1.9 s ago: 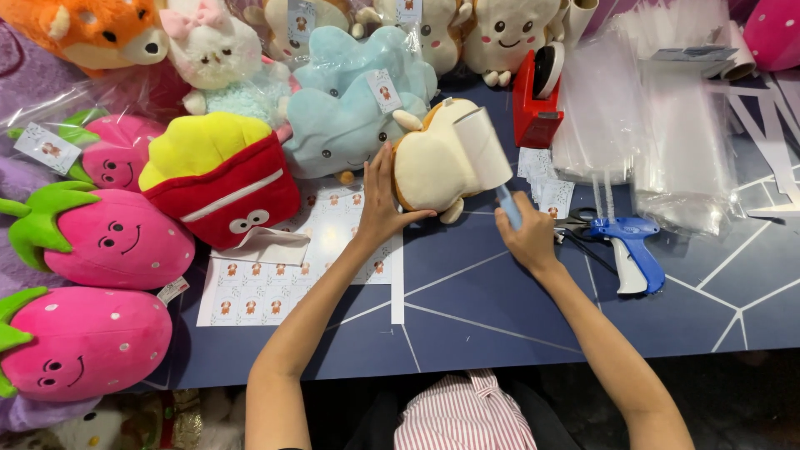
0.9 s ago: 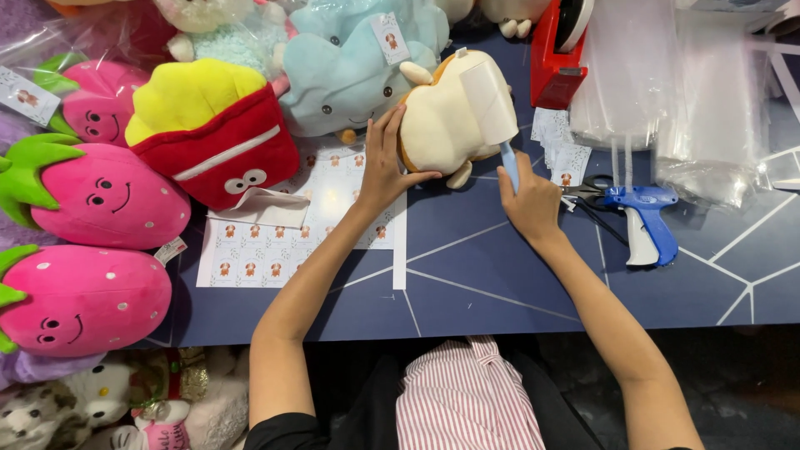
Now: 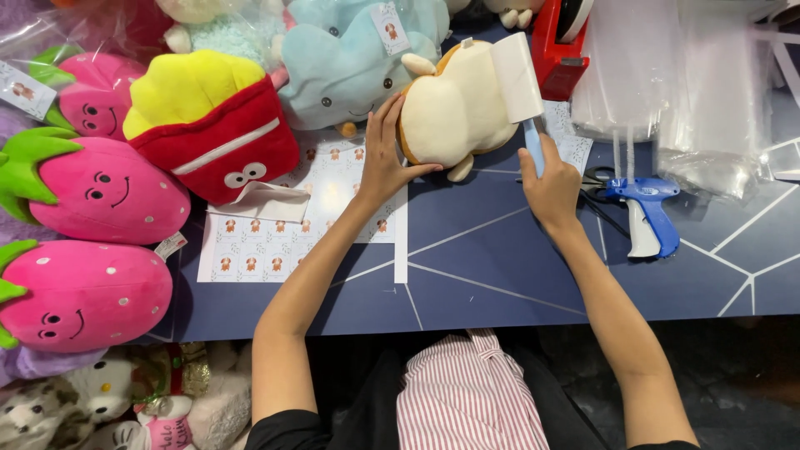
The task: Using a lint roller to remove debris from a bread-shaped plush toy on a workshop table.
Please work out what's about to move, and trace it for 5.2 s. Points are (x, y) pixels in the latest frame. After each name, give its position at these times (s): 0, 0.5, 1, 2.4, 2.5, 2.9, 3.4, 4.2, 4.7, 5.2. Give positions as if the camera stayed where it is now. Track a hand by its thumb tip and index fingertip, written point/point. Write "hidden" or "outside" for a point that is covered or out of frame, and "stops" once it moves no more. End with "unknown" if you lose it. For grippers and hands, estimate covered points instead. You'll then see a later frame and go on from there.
lint roller with blue handle: (519, 85) (490, 96) (447, 131) (454, 128) (474, 112) (494, 103) (520, 86) (525, 89) (492, 103) (447, 145)
right hand: (522, 152)/(534, 141) (501, 156)/(516, 154) (479, 180)/(495, 174) (477, 181)/(497, 181) (488, 169)/(510, 171) (500, 168)/(518, 172) (519, 151)/(535, 159) (522, 156)/(532, 168) (498, 165)/(516, 169) (476, 189)/(494, 186)

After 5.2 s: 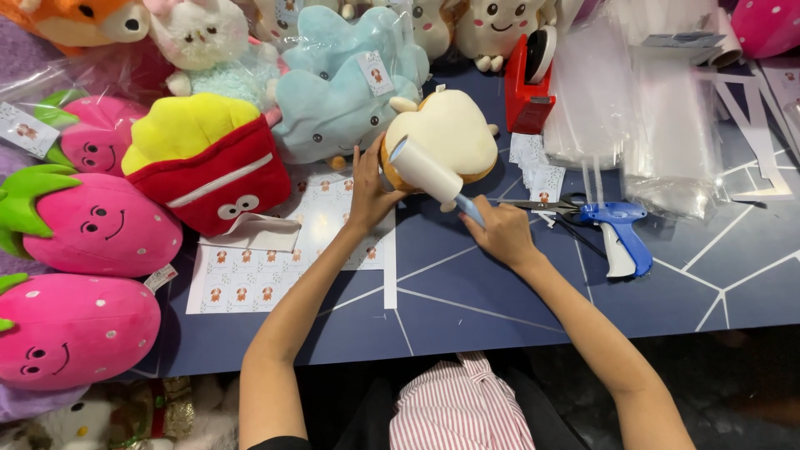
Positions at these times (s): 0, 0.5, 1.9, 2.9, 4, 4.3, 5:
lint roller with blue handle: (431, 175) (443, 163) (474, 139) (488, 129) (499, 126) stops
right hand: (461, 215)/(478, 212) (465, 212)/(480, 207) (479, 195)/(493, 196) (487, 188)/(500, 190) (494, 185)/(506, 193) (501, 181)/(512, 191) (504, 179)/(516, 189)

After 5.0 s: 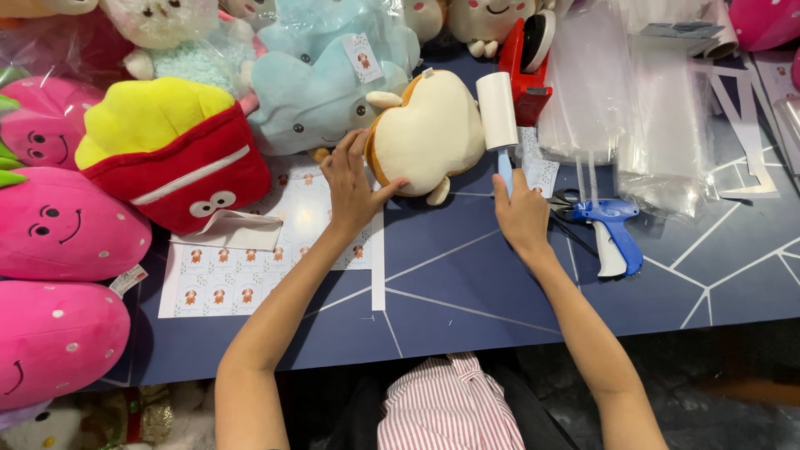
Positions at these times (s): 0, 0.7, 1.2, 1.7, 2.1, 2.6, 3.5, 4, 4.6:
lint roller with blue handle: (499, 117) (501, 116) (448, 140) (428, 154) (480, 121) (466, 123) (416, 174) (445, 150) (473, 129)
left hand: (412, 180)/(368, 131) (409, 180)/(367, 131) (398, 172)/(366, 124) (401, 178)/(368, 128) (405, 178)/(371, 127) (401, 176)/(379, 128) (410, 185)/(376, 129) stops
right hand: (497, 176)/(509, 186) (500, 176)/(513, 185) (462, 195)/(484, 187) (456, 202)/(471, 188) (480, 185)/(495, 176) (473, 185)/(488, 188) (447, 213)/(466, 206) (459, 203)/(479, 202) (476, 190)/(495, 191)

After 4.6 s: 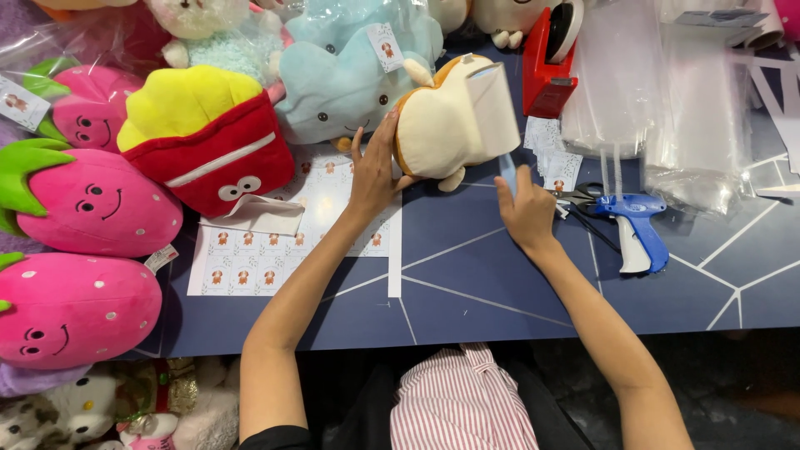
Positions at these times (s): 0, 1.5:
lint roller with blue handle: (495, 117) (451, 142)
right hand: (496, 179)/(516, 181) (474, 193)/(492, 191)

